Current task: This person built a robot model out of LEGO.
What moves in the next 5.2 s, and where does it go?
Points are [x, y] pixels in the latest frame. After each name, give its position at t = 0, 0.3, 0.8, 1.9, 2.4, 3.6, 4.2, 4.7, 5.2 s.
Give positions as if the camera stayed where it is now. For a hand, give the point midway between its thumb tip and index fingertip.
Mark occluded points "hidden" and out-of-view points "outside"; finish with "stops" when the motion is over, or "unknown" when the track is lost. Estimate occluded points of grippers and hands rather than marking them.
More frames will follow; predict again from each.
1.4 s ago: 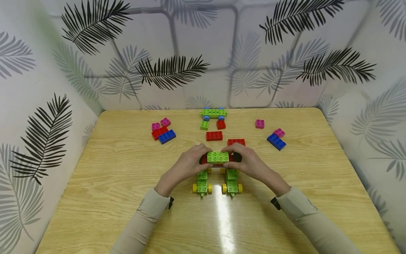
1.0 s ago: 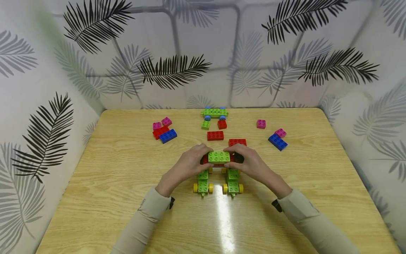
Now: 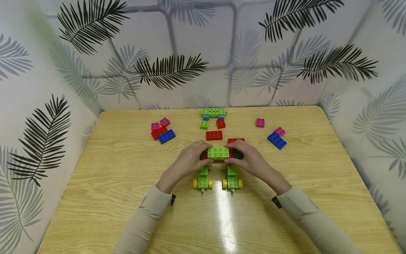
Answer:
right hand: [224, 152] [224, 152] [224, 152] [223, 152] [224, 152] [259, 143] [270, 139] stops

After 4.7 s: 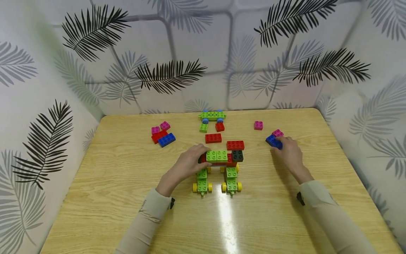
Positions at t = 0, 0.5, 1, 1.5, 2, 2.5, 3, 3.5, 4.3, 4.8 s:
blue 2x4 LEGO brick: [274, 143] [273, 144] [272, 145] [271, 146] [257, 144] [240, 140] [226, 146] [218, 152] stops
right hand: [269, 142] [269, 144] [268, 146] [266, 147] [254, 145] [240, 143] [227, 148] [220, 153] stops

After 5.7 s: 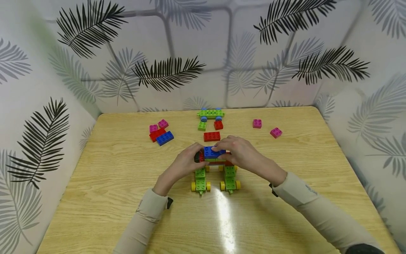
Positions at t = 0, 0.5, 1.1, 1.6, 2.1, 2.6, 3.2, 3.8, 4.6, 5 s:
left hand: [209, 155] [209, 155] [209, 155] [210, 155] [210, 154] [210, 154] [209, 153] [209, 152] [176, 137] [170, 135]

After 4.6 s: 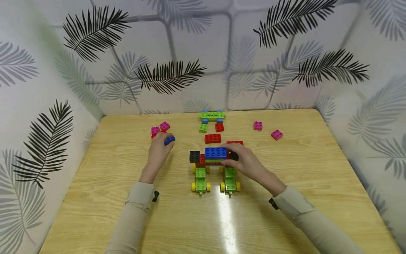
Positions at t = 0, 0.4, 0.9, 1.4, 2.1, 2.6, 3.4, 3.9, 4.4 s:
blue 2x4 LEGO brick: [169, 140] [168, 139] [169, 140] [172, 141] [195, 135] [213, 145] [216, 150] stops
left hand: [177, 138] [171, 137] [172, 139] [175, 140] [196, 136] [211, 145] [214, 149] stops

